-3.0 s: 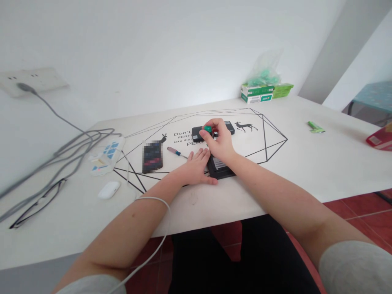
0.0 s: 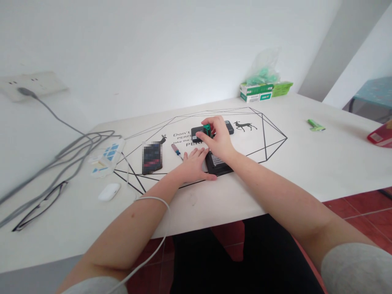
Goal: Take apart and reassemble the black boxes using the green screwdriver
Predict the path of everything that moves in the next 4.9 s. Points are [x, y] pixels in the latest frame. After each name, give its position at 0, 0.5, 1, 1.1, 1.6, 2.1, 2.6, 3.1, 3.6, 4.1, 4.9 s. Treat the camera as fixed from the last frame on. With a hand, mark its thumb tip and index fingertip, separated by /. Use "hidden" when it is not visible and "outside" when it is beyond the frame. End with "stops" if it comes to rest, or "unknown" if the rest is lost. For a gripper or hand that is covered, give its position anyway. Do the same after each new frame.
right hand: [199, 133]/[201, 124] [213, 127]/[202, 121] [200, 130]/[208, 123] [202, 130]/[209, 122] [214, 127]/[205, 122] [205, 131]/[206, 120] [207, 129]/[209, 117] [206, 131]/[206, 120] [201, 132]/[203, 121] [212, 126]/[201, 121] [210, 129]/[203, 122]

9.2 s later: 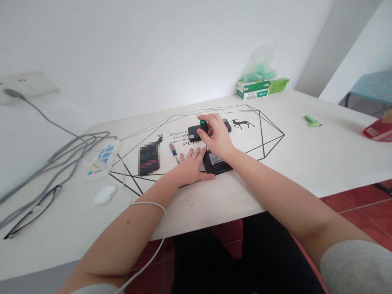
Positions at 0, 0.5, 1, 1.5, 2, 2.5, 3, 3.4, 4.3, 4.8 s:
right hand: [200, 130]/[197, 119] [202, 130]/[202, 118] [204, 127]/[204, 115] [206, 124]/[210, 113] [201, 133]/[201, 124] [199, 134]/[199, 125] [200, 133]/[201, 124] [200, 133]/[201, 124] [197, 136]/[198, 128] [196, 132]/[199, 131]

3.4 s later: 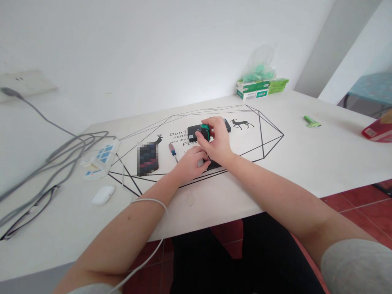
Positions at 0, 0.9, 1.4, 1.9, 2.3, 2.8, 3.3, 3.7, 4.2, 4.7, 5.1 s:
left hand: [210, 161]/[211, 162] [211, 160]/[214, 157] [212, 162]/[213, 149] [214, 167]/[213, 152] stops
right hand: [199, 133]/[201, 124] [196, 136]/[197, 128] [195, 132]/[198, 131] [202, 129]/[198, 130] [197, 128]/[200, 130] [199, 124]/[197, 129] [204, 127]/[199, 125] [195, 131]/[199, 129] [198, 126]/[200, 128] [200, 125]/[196, 126] [198, 131]/[196, 127]

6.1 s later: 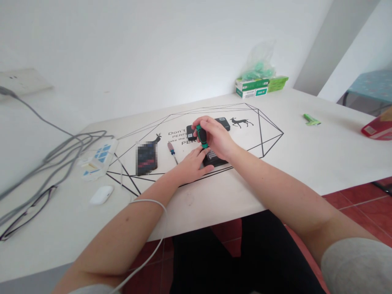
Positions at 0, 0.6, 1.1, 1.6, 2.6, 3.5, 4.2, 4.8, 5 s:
left hand: [214, 166]/[212, 150] [214, 166]/[212, 150] [213, 167]/[212, 150] [214, 166]/[212, 150] [214, 167]/[211, 150] [214, 167]/[212, 151] [211, 161]/[212, 156] [210, 159]/[208, 163] [209, 159]/[208, 162]

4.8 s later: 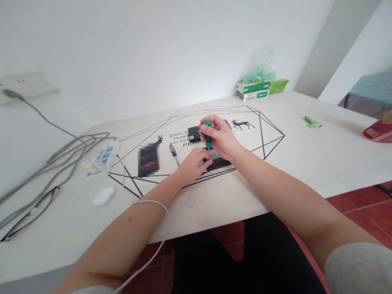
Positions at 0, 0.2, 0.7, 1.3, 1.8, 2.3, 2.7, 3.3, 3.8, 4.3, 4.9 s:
left hand: [212, 161]/[210, 164] [211, 161]/[210, 164] [211, 161]/[209, 163] [210, 162]/[210, 164] [210, 162]/[210, 163] [210, 162]/[210, 164] [210, 161]/[210, 163] [202, 161]/[209, 160] stops
right hand: [200, 126]/[204, 123] [199, 127]/[202, 123] [196, 130]/[197, 124] [199, 129]/[199, 124] [196, 133]/[197, 127] [198, 130]/[198, 124] [200, 127]/[200, 121] [196, 133]/[196, 128] [199, 129]/[199, 123] [199, 131]/[197, 127] [201, 127]/[201, 125]

